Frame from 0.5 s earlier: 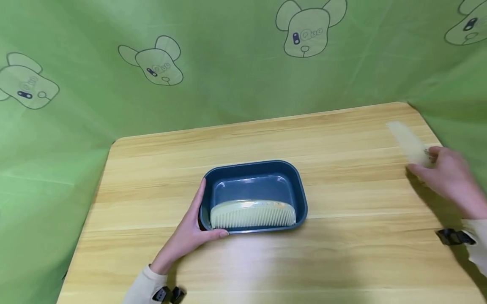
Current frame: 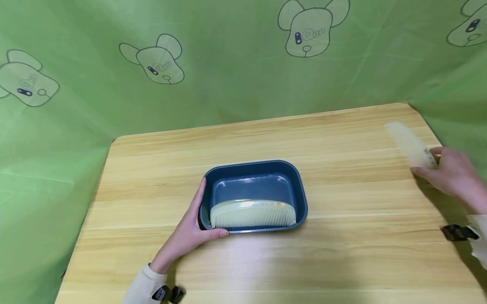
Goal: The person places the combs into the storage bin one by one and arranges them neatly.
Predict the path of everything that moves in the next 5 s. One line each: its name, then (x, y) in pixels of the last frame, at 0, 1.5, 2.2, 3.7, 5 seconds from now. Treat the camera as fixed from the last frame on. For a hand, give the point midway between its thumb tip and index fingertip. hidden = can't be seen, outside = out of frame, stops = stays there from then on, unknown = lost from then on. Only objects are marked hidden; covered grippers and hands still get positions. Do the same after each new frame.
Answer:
pale cream plastic comb: (409, 146) (385, 146) (354, 154) (287, 181) (253, 212)
right hand: (431, 160) (407, 152) (382, 159) (321, 179) (282, 199)

